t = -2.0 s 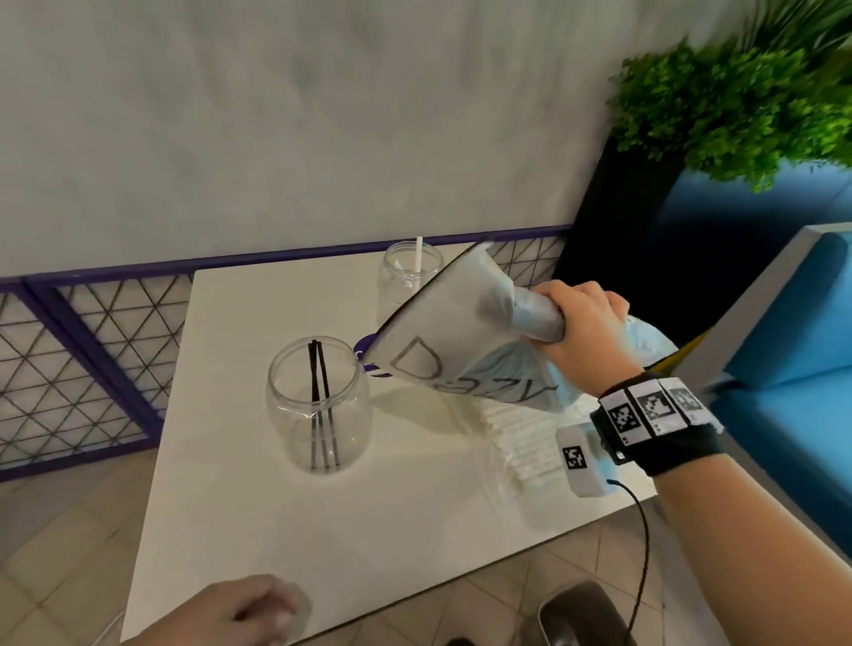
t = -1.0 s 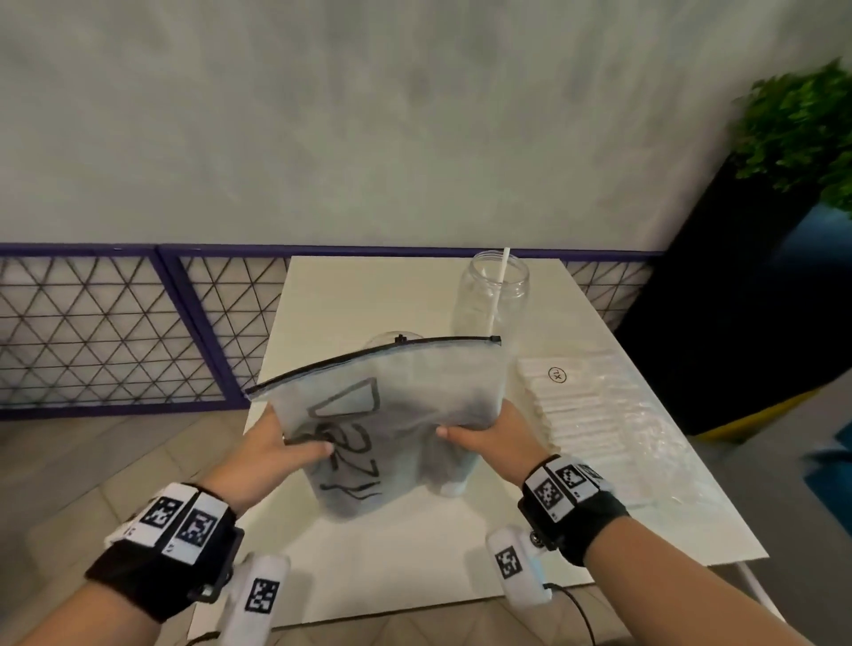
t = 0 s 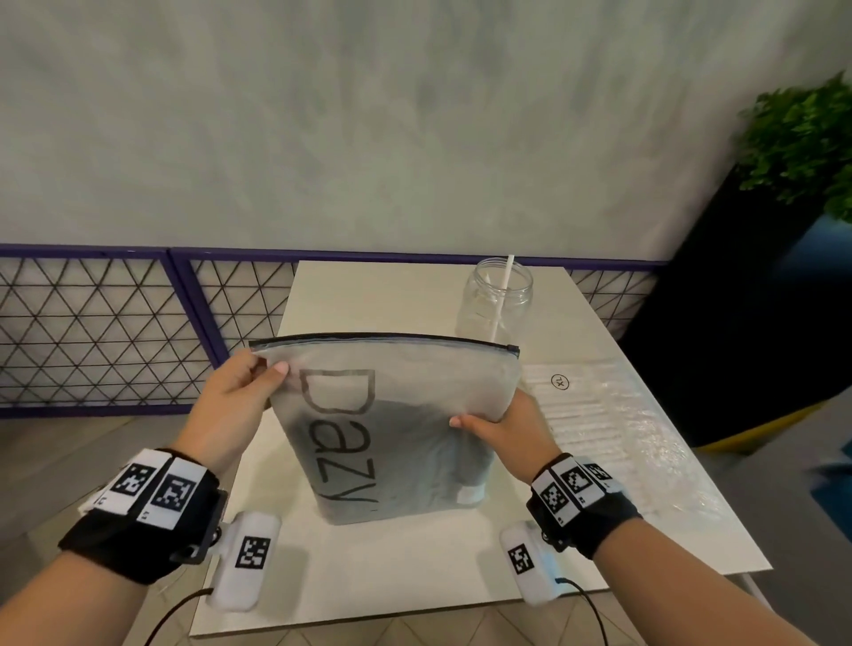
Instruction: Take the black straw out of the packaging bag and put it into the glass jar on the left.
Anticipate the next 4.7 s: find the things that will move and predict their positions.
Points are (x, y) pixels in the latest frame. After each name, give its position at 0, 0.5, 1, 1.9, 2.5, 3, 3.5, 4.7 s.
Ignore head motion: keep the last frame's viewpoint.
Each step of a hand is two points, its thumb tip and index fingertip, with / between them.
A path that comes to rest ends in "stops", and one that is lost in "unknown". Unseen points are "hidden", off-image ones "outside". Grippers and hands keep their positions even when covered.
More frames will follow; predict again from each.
frosted zip bag of black straws: (394, 424) (410, 431) (428, 429) (423, 426) (416, 430) (428, 436) (423, 445) (414, 458)
left hand: (281, 363)/(294, 366) (441, 390)/(438, 336) (515, 356)/(508, 337) (343, 337)/(340, 338) (311, 349)/(309, 332) (350, 370)/(362, 373) (354, 434)/(375, 402) (390, 501)/(367, 490)
right hand: (453, 418)/(462, 388) (451, 435)/(455, 410) (502, 356)/(501, 359) (504, 336)/(513, 298) (416, 352)/(420, 342) (431, 367)/(424, 371) (491, 428)/(467, 420) (433, 524)/(429, 506)

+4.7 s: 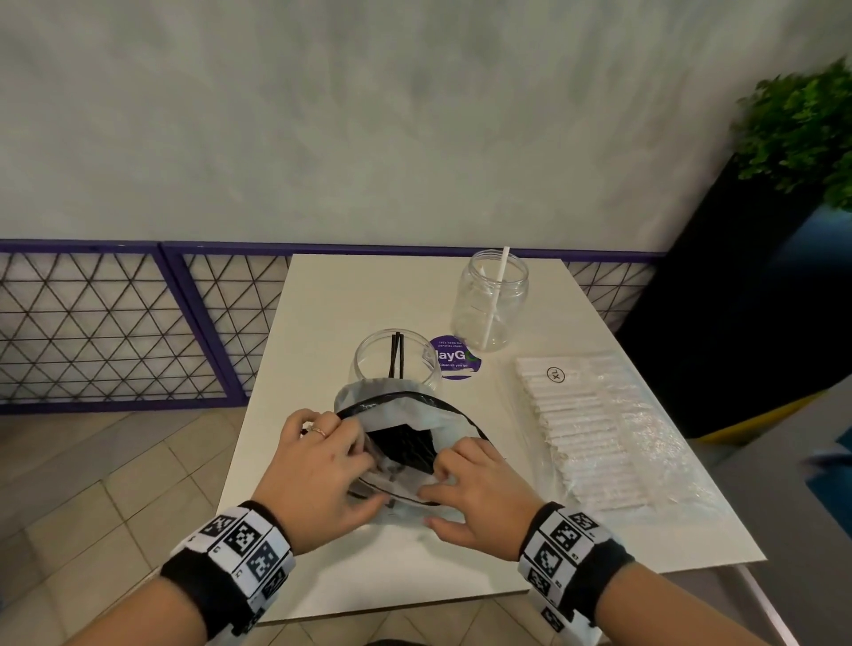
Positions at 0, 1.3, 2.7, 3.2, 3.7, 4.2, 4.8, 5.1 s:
frosted zip bag of black straws: (406, 453) (413, 458) (411, 459) (410, 466) (398, 471) (392, 470) (403, 469) (424, 476)
left hand: (381, 497)/(358, 485) (399, 475)/(391, 416) (380, 470)/(384, 389) (409, 483)/(399, 386) (387, 498)/(394, 401) (375, 467)/(377, 406) (356, 445)/(364, 413) (424, 492)/(422, 410)
right hand: (425, 520)/(421, 501) (410, 466)/(433, 406) (440, 477)/(442, 404) (399, 507)/(418, 406) (397, 506)/(414, 417) (402, 497)/(414, 426) (430, 475)/(440, 428) (428, 479)/(453, 447)

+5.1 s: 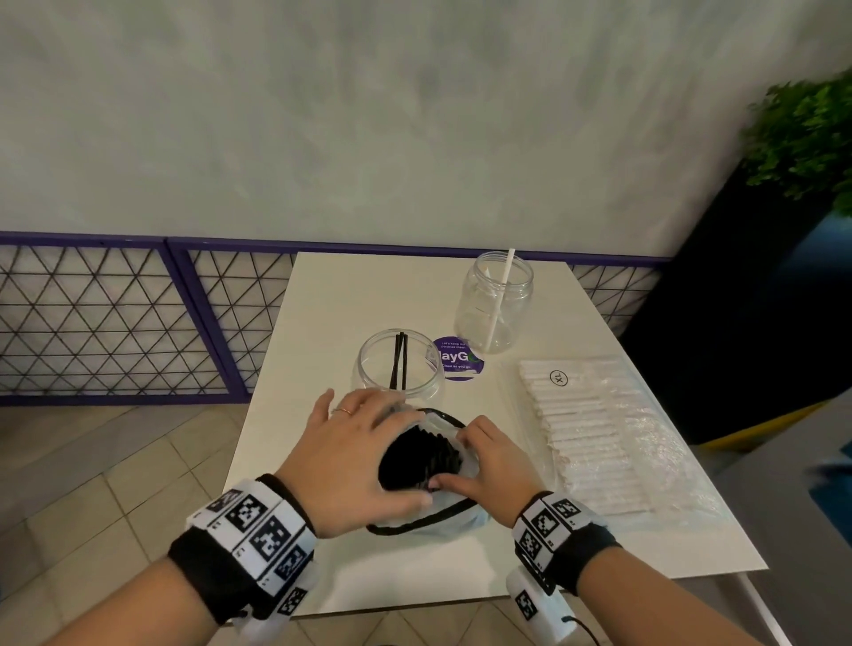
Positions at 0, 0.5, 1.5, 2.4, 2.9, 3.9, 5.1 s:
frosted zip bag of black straws: (426, 477) (415, 472) (423, 477) (407, 464) (405, 466) (399, 466) (406, 471)
left hand: (427, 493)/(426, 411) (394, 472)/(404, 386) (395, 470)/(406, 391) (404, 449)/(401, 386) (381, 409)/(381, 396) (368, 425)/(366, 414) (404, 521)/(393, 430)
right hand: (430, 480)/(455, 448) (406, 492)/(432, 405) (421, 506)/(422, 402) (394, 447)/(404, 396) (400, 440)/(400, 395) (389, 472)/(394, 388) (402, 469)/(408, 414)

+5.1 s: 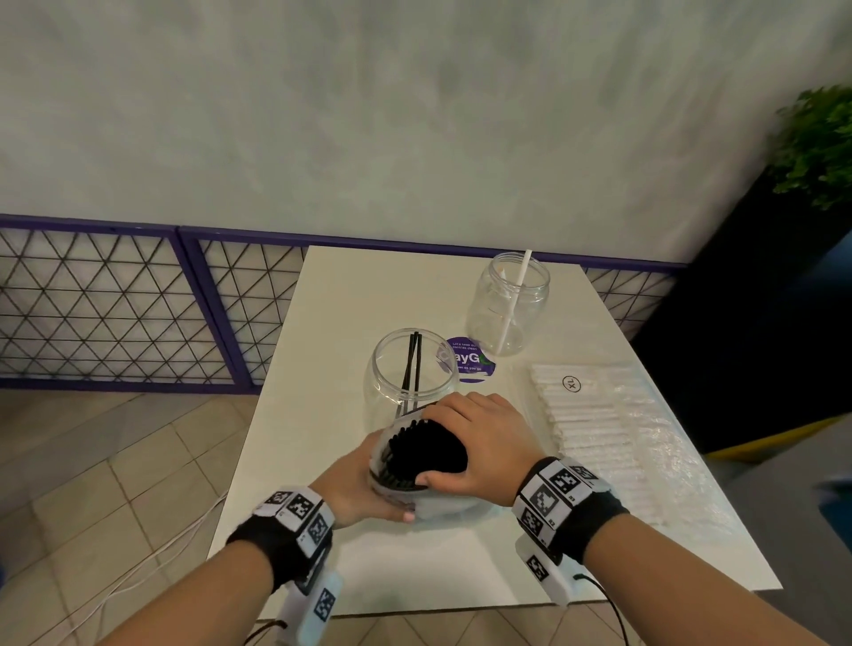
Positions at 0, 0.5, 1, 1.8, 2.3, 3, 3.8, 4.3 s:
frosted zip bag of black straws: (419, 477) (411, 489) (428, 488) (412, 482) (393, 488) (394, 486) (386, 492) (391, 509)
left hand: (416, 528)/(406, 433) (399, 504)/(389, 456) (405, 494)/(400, 437) (388, 482)/(386, 440) (358, 480)/(348, 451) (354, 478)/(344, 454) (345, 474)/(333, 446) (342, 485)/(336, 473)
right hand: (417, 475)/(423, 418) (407, 472)/(414, 417) (470, 466)/(493, 356) (444, 486)/(443, 449) (438, 483)/(449, 482) (464, 454)/(451, 447) (450, 461)/(444, 453) (432, 497)/(431, 417)

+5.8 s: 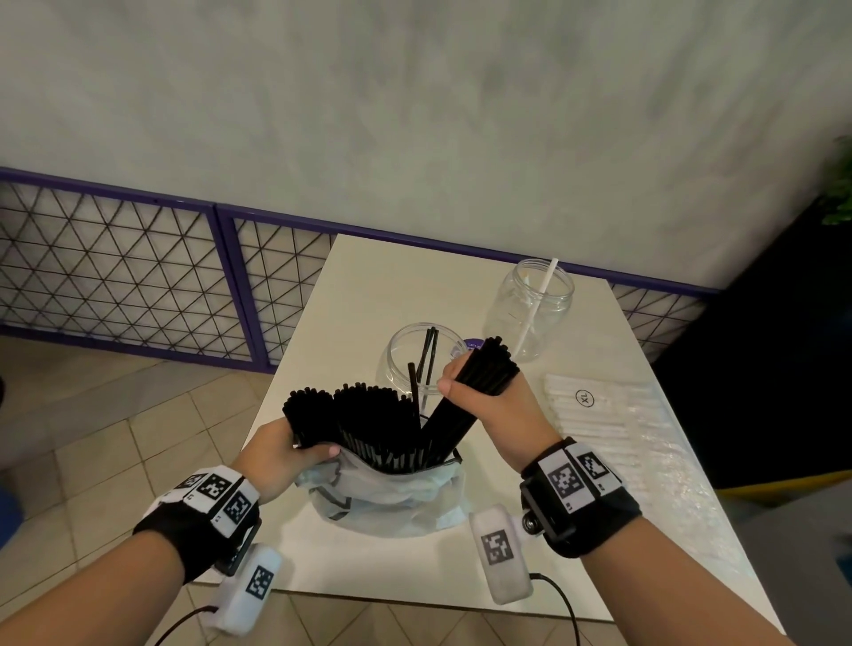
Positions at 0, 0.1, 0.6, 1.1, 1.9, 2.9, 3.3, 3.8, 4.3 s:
bunch of black straws: (466, 400) (460, 399) (474, 370) (497, 297) (423, 357) (423, 357) (423, 357) (423, 357) hidden
bunch of black straws: hidden hidden hidden hidden hidden (422, 426) (441, 403) (484, 292) (419, 343)
left hand: (335, 450)/(329, 429) (336, 449)/(329, 429) (333, 447)/(328, 427) (325, 440)/(322, 417) (323, 432)/(320, 415) (329, 452)/(322, 433) (328, 449)/(325, 425) stops
right hand: (440, 385)/(451, 389) (432, 389)/(440, 388) (454, 342)/(464, 333) (486, 264)/(489, 263) (441, 334)/(455, 300) (389, 448)/(404, 413) (428, 381)/(445, 390) (488, 264)/(500, 268) (420, 314)/(439, 296)

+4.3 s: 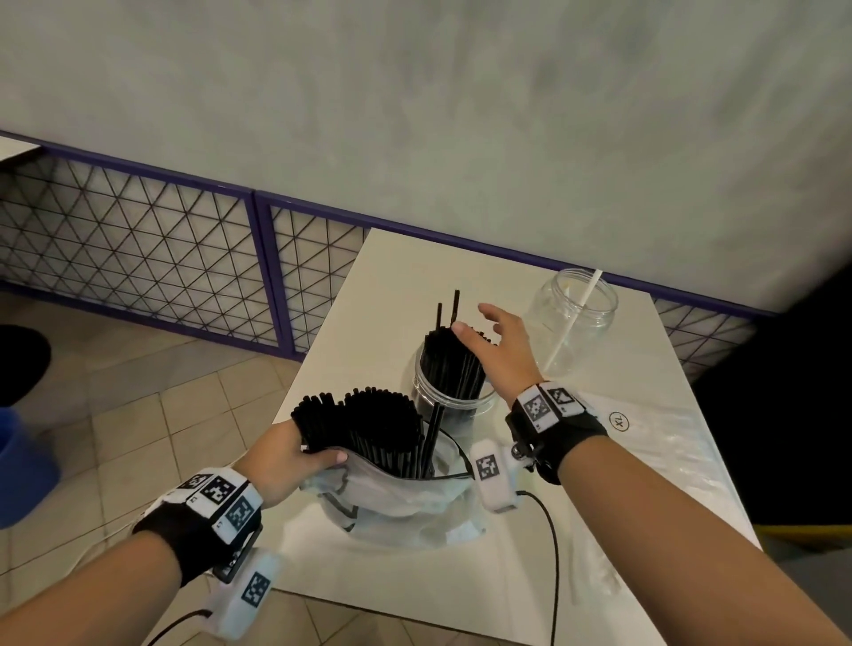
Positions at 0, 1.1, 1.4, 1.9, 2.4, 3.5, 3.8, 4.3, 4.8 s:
right hand: (454, 324)/(475, 305) (430, 328)/(442, 321) (462, 327)/(473, 297) (442, 346)/(450, 304) (444, 314)/(450, 309) (473, 334)/(466, 328) (453, 398)/(438, 391) (445, 314)/(443, 288) (474, 347)/(472, 342)

